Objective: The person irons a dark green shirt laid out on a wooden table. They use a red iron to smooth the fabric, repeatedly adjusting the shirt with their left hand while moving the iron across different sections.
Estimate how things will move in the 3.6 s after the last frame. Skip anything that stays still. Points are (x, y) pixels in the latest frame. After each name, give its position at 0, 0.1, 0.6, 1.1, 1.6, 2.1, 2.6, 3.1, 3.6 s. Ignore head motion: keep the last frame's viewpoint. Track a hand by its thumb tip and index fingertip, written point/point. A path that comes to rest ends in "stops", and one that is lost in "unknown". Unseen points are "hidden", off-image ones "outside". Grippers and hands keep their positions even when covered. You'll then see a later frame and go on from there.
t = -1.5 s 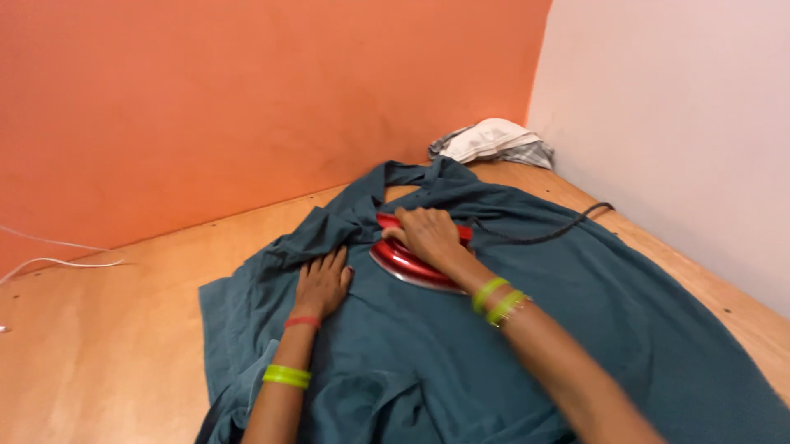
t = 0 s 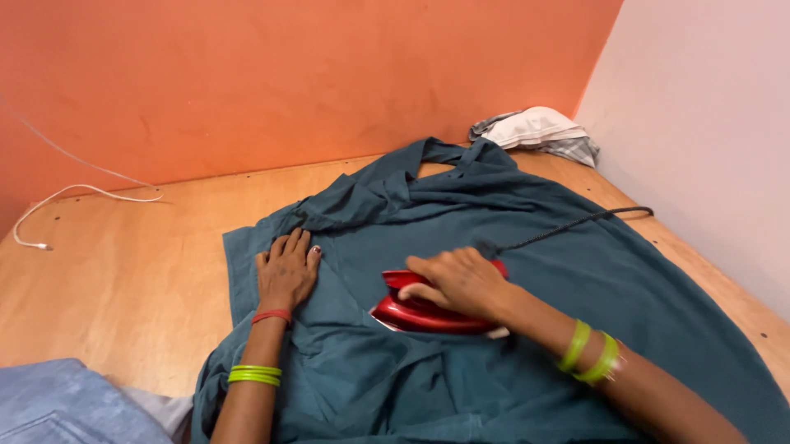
red iron: (439, 305) (465, 309) (533, 226) (559, 306) (572, 230) (561, 264) (520, 321) (608, 238) (561, 257)
dark green shirt: (457, 302) (457, 302) (457, 302) (457, 302) (457, 302) (453, 277) (431, 279) stops
left hand: (317, 251)/(305, 232) (316, 251)/(305, 232) (316, 253)/(303, 230) (309, 252)/(299, 229) (307, 250)/(295, 232) (418, 258)/(401, 228) (326, 262)/(309, 232) (323, 262)/(307, 233) (339, 218)/(336, 219)
right hand: (404, 297)/(421, 273) (428, 291)/(448, 271) (507, 190)/(530, 184) (528, 275)/(550, 257) (544, 196)/(570, 192) (535, 227)/(557, 221) (491, 297)/(520, 286) (590, 198)/(612, 200) (533, 242)/(550, 226)

